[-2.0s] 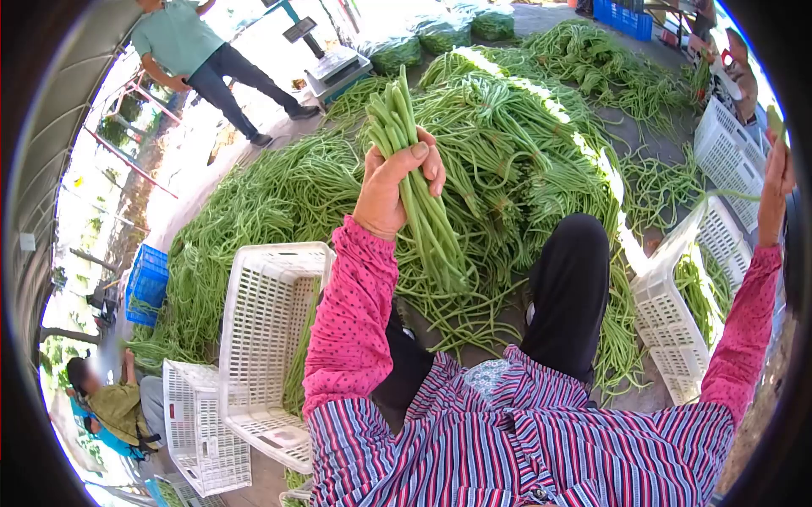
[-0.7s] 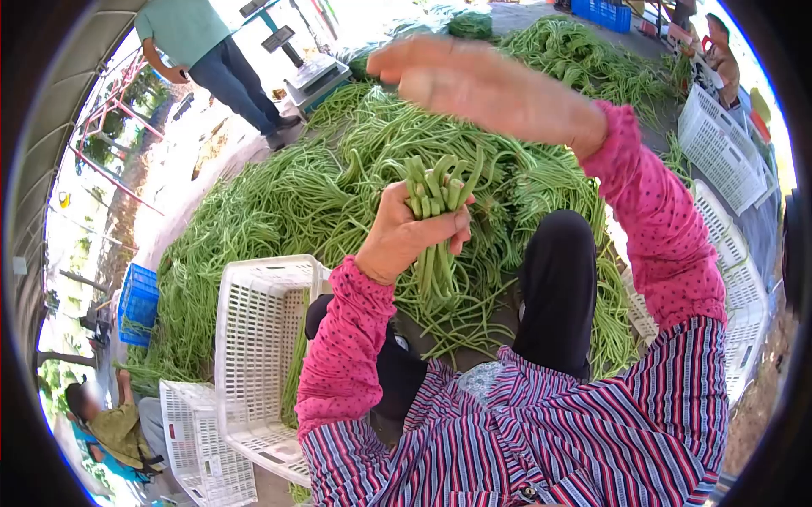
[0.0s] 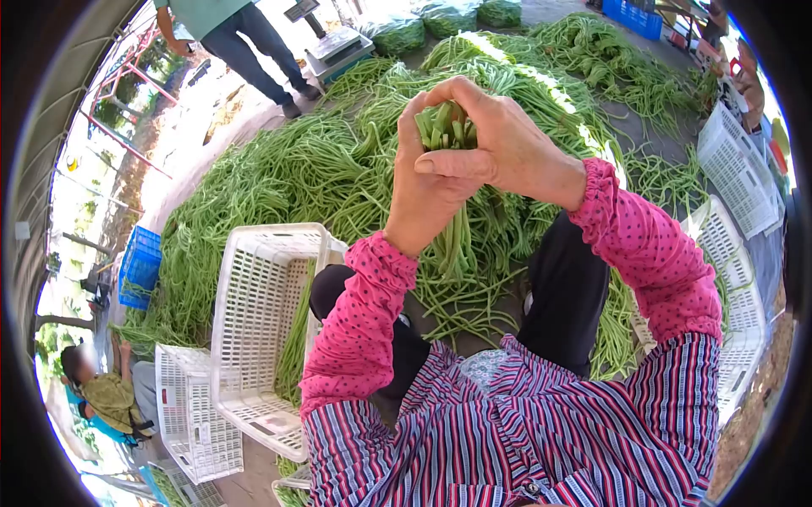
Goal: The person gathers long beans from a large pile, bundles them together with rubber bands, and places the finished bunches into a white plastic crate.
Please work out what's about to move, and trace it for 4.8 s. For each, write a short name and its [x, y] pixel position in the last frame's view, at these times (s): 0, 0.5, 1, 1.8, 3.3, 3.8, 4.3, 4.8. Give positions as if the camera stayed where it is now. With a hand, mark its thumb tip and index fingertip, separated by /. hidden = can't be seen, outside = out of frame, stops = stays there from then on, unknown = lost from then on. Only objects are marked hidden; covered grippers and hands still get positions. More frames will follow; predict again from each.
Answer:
banded bunch of long beans: [447, 190] [437, 190] [464, 212] [433, 137] [289, 309] [292, 326] [304, 314] hidden
white plastic crate: [269, 332] [269, 332] [269, 332] [269, 332] [268, 298] [264, 306] [273, 285] [272, 277]
left hand: [481, 166]/[439, 104] [467, 183]/[464, 177] [488, 240]/[482, 225] [385, 203]/[384, 180] [290, 332]/[279, 322] [307, 280]/[300, 280] [296, 333]/[290, 339] [297, 280]/[290, 281]
right hand: [427, 165]/[437, 107] [438, 105]/[417, 48] [487, 160]/[479, 156] [539, 53]/[501, 28] [290, 244]/[275, 232] [288, 244]/[280, 235] [287, 240]/[289, 235] [289, 225]/[291, 218]

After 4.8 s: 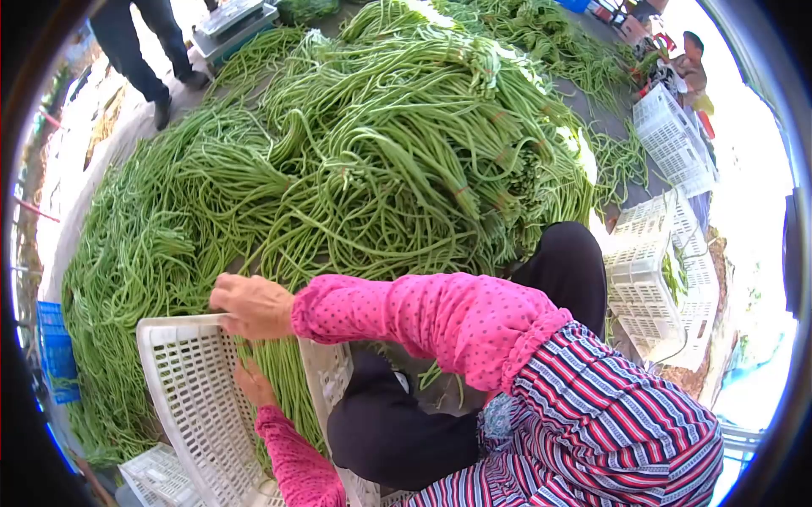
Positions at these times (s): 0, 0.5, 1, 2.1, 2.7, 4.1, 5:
banded bunch of long beans: hidden hidden [418, 72] [639, 354] [508, 273] [531, 247] [505, 243]
white plastic crate: [247, 412] [262, 397] [257, 391] [275, 458] stops
left hand: [250, 362]/[238, 362] [335, 364]/[295, 349] [328, 366]/[306, 357] [647, 370]/[642, 312] [459, 207]/[505, 174] [531, 199]/[518, 187] [472, 184]/[481, 178]
right hand: [234, 322]/[231, 307] [490, 29]/[500, 24] [459, 63]/[457, 59] [731, 290]/[674, 325] [540, 238]/[514, 261] [545, 227]/[552, 222] [590, 207]/[579, 205]

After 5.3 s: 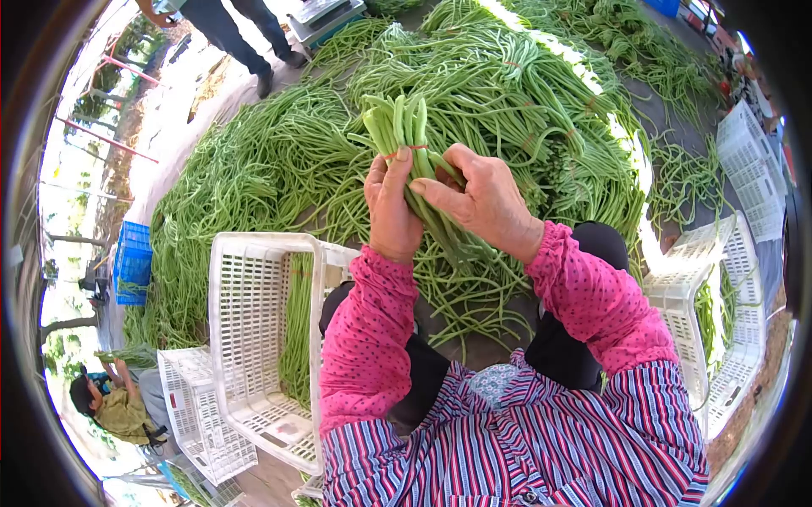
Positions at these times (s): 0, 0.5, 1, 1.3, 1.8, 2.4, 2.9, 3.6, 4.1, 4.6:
banded bunch of long beans: [422, 184] [432, 191] [425, 201] [400, 180] [431, 188] [449, 203] [435, 186] [398, 194] [412, 178] [409, 185]
handful of loose long beans: hidden hidden [440, 298] [490, 229] [463, 155] [533, 137] [484, 160] [452, 232] [478, 183] [467, 183]
left hand: [395, 151]/[415, 147] [413, 161]/[425, 160] [374, 159]/[391, 160] [354, 145]/[377, 138] [404, 163]/[422, 140] [425, 169]/[452, 160] [399, 155]/[422, 144] [346, 160]/[363, 155] [358, 154]/[379, 135] [390, 152]/[390, 142]
right hand: [427, 183]/[452, 178] [449, 219]/[471, 218] [449, 309]/[468, 302] [488, 207]/[483, 228] [422, 162]/[434, 151] [515, 80]/[511, 87] [459, 147]/[456, 146] [448, 255]/[462, 241] [460, 187]/[463, 194] [437, 189]/[437, 180]

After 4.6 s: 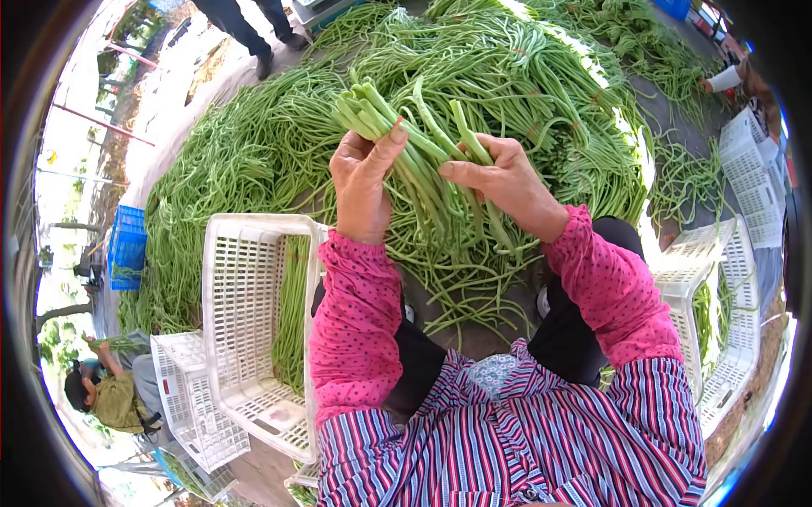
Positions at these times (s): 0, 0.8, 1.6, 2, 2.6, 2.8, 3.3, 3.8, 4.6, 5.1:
banded bunch of long beans: [415, 165] [389, 180] [410, 178] [416, 196] [428, 197] [434, 200] [422, 199] [420, 198] [410, 184] [422, 198]
handful of loose long beans: [476, 165] [492, 170] [459, 164] [470, 184] [484, 201] [489, 208] [488, 188] [467, 201] [453, 212] [606, 270]
left hand: [397, 129]/[396, 120] [321, 118]/[333, 130] [381, 131]/[386, 130] [382, 130]/[395, 135] [375, 122]/[393, 136] [383, 121]/[394, 136] [354, 125]/[382, 137] [359, 130]/[386, 139] [349, 129]/[366, 140] [346, 135]/[360, 135]
right hand: [444, 170]/[444, 161] [465, 185]/[466, 177] [443, 171]/[438, 164] [444, 190]/[445, 196] [471, 214]/[482, 221] [480, 224]/[489, 232] [463, 209]/[473, 202] [456, 226]/[453, 220] [432, 236]/[431, 229] [604, 257]/[597, 259]

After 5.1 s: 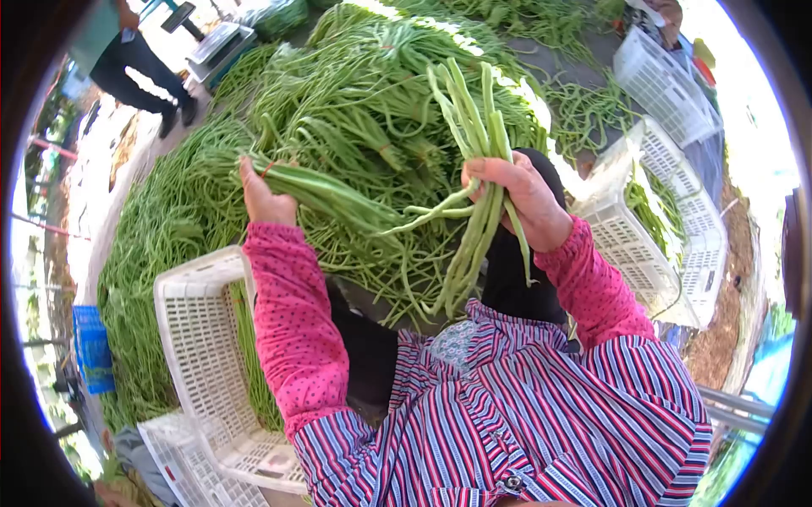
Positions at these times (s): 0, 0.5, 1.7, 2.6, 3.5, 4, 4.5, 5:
banded bunch of long beans: [324, 196] [327, 180] [302, 165] [309, 159] [312, 159] [317, 157] [323, 161] [291, 163]
handful of loose long beans: [486, 177] [708, 104] hidden hidden hidden hidden hidden hidden
few loose long beans: hidden hidden [341, 167] [331, 137] [353, 140] [353, 142] [361, 151] [442, 200]
left hand: [243, 159]/[257, 159] [245, 152]/[270, 145] [238, 142]/[269, 135] [239, 147]/[269, 133] [239, 148]/[267, 133] [262, 130]/[290, 127] [262, 143]/[284, 140] [215, 163]/[237, 157]

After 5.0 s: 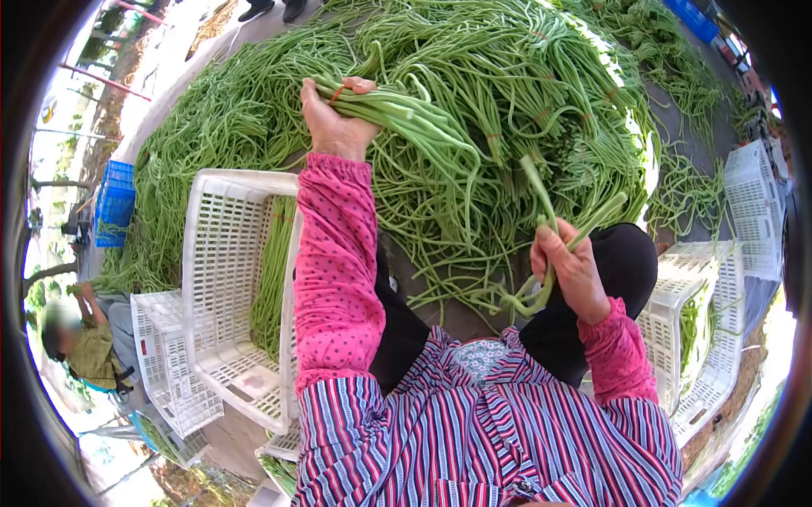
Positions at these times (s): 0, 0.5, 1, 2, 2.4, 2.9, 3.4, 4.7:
banded bunch of long beans: [403, 117] [464, 122] [431, 152] [427, 150] [465, 164] [448, 132] [433, 137] [429, 121]
few loose long beans: [553, 247] [526, 142] [501, 247] [770, 226] hidden hidden hidden hidden
single long bean: hidden hidden hidden hidden hidden hidden [523, 185] [510, 172]
left hand: [314, 81]/[343, 85] [418, 70]/[470, 88] [373, 76]/[406, 84] [388, 72]/[398, 84] [417, 89]/[441, 92] [425, 84]/[461, 92] [373, 86]/[405, 87] [349, 76]/[398, 71]
right hand: [540, 229]/[537, 245] [481, 133]/[489, 152] [480, 234]/[481, 241] unknown

